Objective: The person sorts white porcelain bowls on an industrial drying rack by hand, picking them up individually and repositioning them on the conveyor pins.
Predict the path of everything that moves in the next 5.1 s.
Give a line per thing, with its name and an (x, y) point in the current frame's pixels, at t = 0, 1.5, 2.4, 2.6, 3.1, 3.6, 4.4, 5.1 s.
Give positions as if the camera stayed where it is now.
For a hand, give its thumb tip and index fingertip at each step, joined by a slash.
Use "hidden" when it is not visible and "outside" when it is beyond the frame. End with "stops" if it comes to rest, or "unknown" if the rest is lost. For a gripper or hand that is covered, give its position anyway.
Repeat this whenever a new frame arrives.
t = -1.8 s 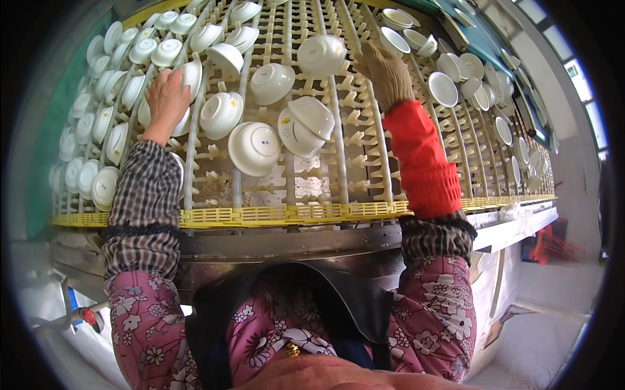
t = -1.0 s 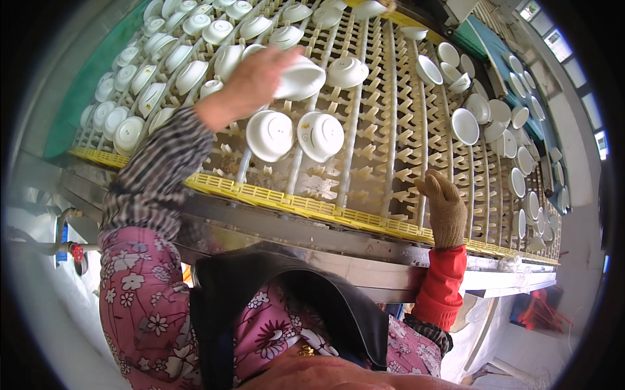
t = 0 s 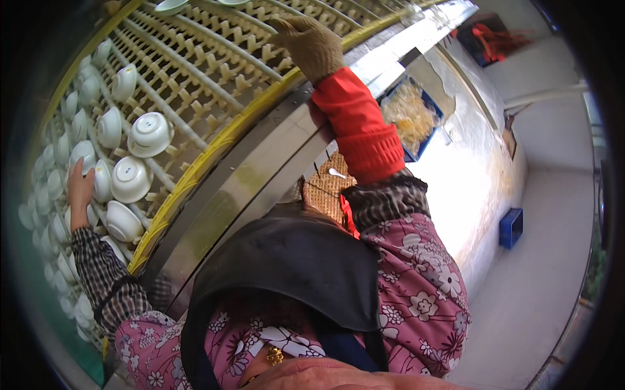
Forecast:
red rubber glove: hidden (382, 215) (382, 215) (361, 199) (385, 189) (366, 203) (356, 168) (342, 118)
left hand: (105, 163)/(99, 153) (384, 298)/(390, 291) (278, 310)/(278, 294) (273, 315)/(276, 297) (331, 258)/(328, 235) (341, 202)/(341, 205) (345, 163)/(347, 159) (345, 128)/(348, 127)
right hand: (272, 52)/(276, 45) (423, 201)/(414, 197) (337, 264)/(346, 275) (329, 274)/(330, 278) (344, 232)/(341, 236) (384, 201)/(374, 206) (350, 158)/(345, 147) (347, 136)/(352, 134)

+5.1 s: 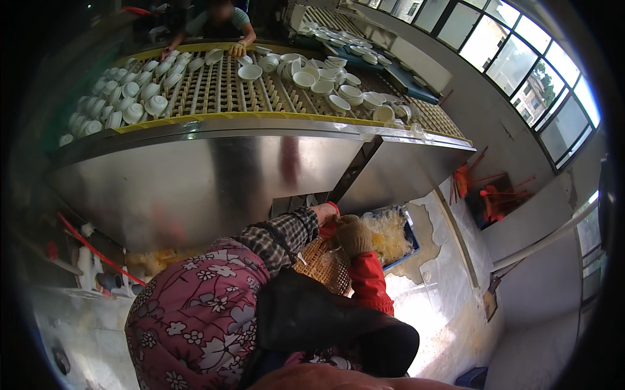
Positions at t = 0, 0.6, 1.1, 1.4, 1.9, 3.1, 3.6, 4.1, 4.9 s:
red rubber glove: (329, 220) (330, 198) (333, 195) (335, 204) (336, 199) (324, 168) (339, 158) (340, 146) (325, 202)
left hand: (327, 236)/(331, 236) (340, 224)/(341, 224) (342, 212)/(340, 213) (345, 225)/(342, 226) (347, 207)/(342, 211) (350, 152)/(343, 165) (371, 137)/(369, 146) (386, 135)/(375, 131) (364, 214)/(364, 207)
right hand: (327, 231)/(332, 234) (337, 212)/(340, 207) (330, 224)/(330, 218) (340, 205)/(340, 204) (322, 238)/(323, 229) (334, 226)/(326, 206) (343, 217)/(343, 212) (343, 218)/(335, 217) (336, 226)/(341, 226)

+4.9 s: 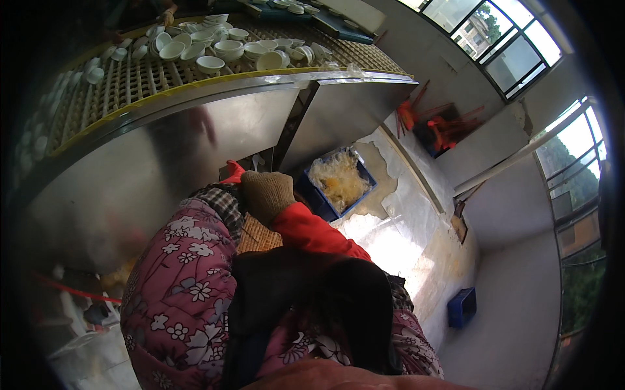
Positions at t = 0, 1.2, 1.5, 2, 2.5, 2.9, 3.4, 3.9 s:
red rubber glove: (232, 174) (238, 89) hidden hidden hidden hidden hidden hidden
tan knit glove: hidden hidden hidden (314, 229) (281, 252) (266, 256) (258, 229) (219, 175)
left hand: (286, 174)/(288, 164) (258, 22)/(255, 31) (303, 130)/(315, 128) (286, 220)/(285, 228) (238, 256)/(235, 264) (244, 242)/(240, 261) (246, 224)/(248, 222) (205, 174)/(213, 166)
right hand: (242, 202)/(251, 199) (217, 194)/(213, 190) (271, 205)/(267, 211) (241, 265)/(243, 287) (268, 263)/(274, 264) (265, 261)/(266, 261) (266, 241)/(262, 234) (237, 151)/(227, 177)

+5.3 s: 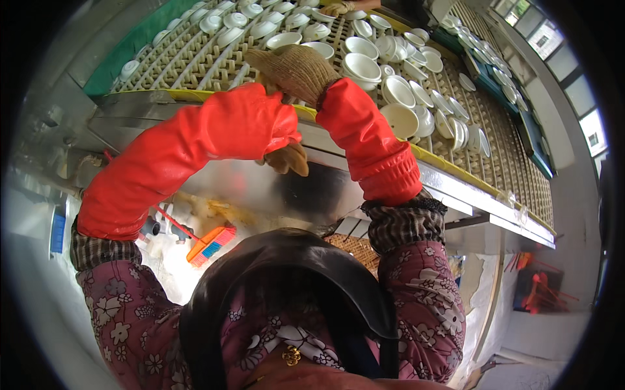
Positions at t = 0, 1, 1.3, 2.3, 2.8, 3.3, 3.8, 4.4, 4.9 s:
tan knit glove: (285, 146) (246, 74) (250, 93) (253, 60) (261, 75) (249, 59) hidden hidden hidden
left hand: (282, 150)/(271, 146) (237, 52)/(243, 57) (256, 80)/(246, 94) (262, 90)/(256, 81) (268, 106)/(269, 98) (272, 72)/(282, 67) (318, 93)/(323, 91) (315, 80)/(314, 76) (311, 69)/(303, 61)
right hand: (252, 76)/(270, 95) (250, 80)/(254, 78) (215, 76)/(230, 76) (227, 113)/(238, 124) (223, 113)/(240, 115) (275, 86)/(282, 79) (320, 60)/(320, 72) (347, 53)/(340, 64) (302, 79)/(309, 74)

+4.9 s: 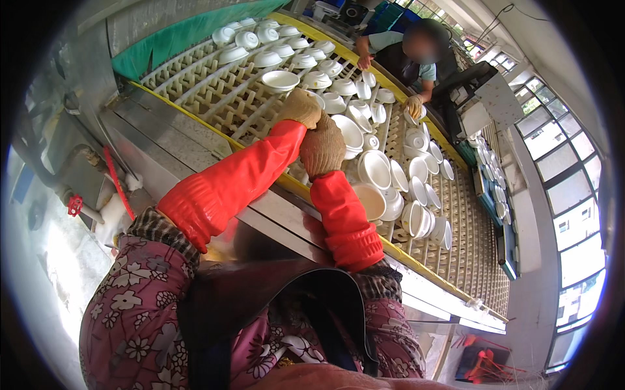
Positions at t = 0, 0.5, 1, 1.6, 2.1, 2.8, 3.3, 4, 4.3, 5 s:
white porcelain bowl: (314, 100) (314, 100) (314, 100) (314, 100) (314, 100) (314, 100) (303, 92) (261, 75) stops
white porcelain bowl: (313, 140) (313, 140) (313, 140) (313, 140) (313, 140) (313, 140) (313, 140) (298, 130) (271, 111) (257, 109)
white porcelain bowl: (347, 132) (347, 132) (347, 132) (347, 132) (347, 132) (342, 124) (343, 186) stops
white porcelain bowl: hidden hidden hidden hidden hidden hidden (336, 149) (332, 141) (339, 157) (300, 130)
left hand: (312, 125)/(307, 116) (312, 147)/(317, 134) (339, 136)/(350, 109) (354, 129)/(358, 115) (328, 122)/(334, 104) (274, 79)/(271, 78) (293, 120)/(285, 113) (272, 169)/(264, 153) (261, 116)/(259, 96) (302, 132)/(307, 128)
right hand: (300, 133)/(308, 130) (298, 153)/(300, 148) (298, 163)/(304, 160) (304, 179)/(309, 168) (293, 181)/(290, 178) (311, 159)/(330, 157) (349, 177)/(364, 157) (334, 136)/(343, 141) (352, 153)/(361, 154) (334, 135)/(344, 134)

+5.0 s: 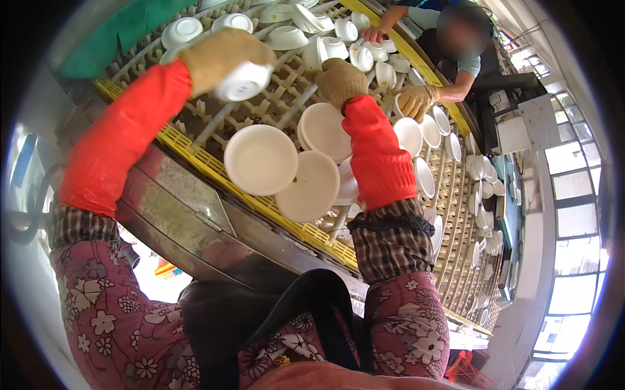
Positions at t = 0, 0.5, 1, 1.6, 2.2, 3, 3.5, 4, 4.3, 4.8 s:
white porcelain bowl: (261, 160) (261, 160) (261, 160) (261, 160) (229, 142) (225, 94) stops
white porcelain bowl: (242, 80) hidden hidden (199, 86) stops
white porcelain bowl: (327, 132) (327, 132) (327, 132) (327, 122) (307, 125) (316, 122) (297, 86) (329, 118) stops
white porcelain bowl: (308, 186) (308, 186) (308, 186) (308, 186) (308, 186) (308, 186) (308, 186) (318, 175) (274, 148) (274, 148)
white bowl with yellow flower: hidden (381, 210) (381, 210) (375, 195) (365, 196) (355, 196) (345, 224) (384, 212) stops
white porcelain bowl: (315, 54) (316, 21) (316, 44) (292, 60) stops
white porcelain saucer: hidden (375, 140) (410, 265) stops
left hand: (255, 83)/(263, 78) (296, 17)/outside (314, 50)/(313, 45) (299, 153)/(291, 140) (235, 138)/(229, 111) (302, 157)/(300, 141) (290, 80)/(294, 66) (289, 208)/(280, 181) (261, 126)/(265, 119) (325, 197)/(347, 162)
right hand: (309, 89)/(324, 89) (390, 175)/(390, 179) (437, 234)/(441, 224) (381, 181)/(396, 169) (434, 177)/(428, 172) (349, 200)/(353, 186) (355, 220)/(353, 194) (414, 185)/(420, 161) (409, 173)/(412, 153) (406, 159)/(407, 152)

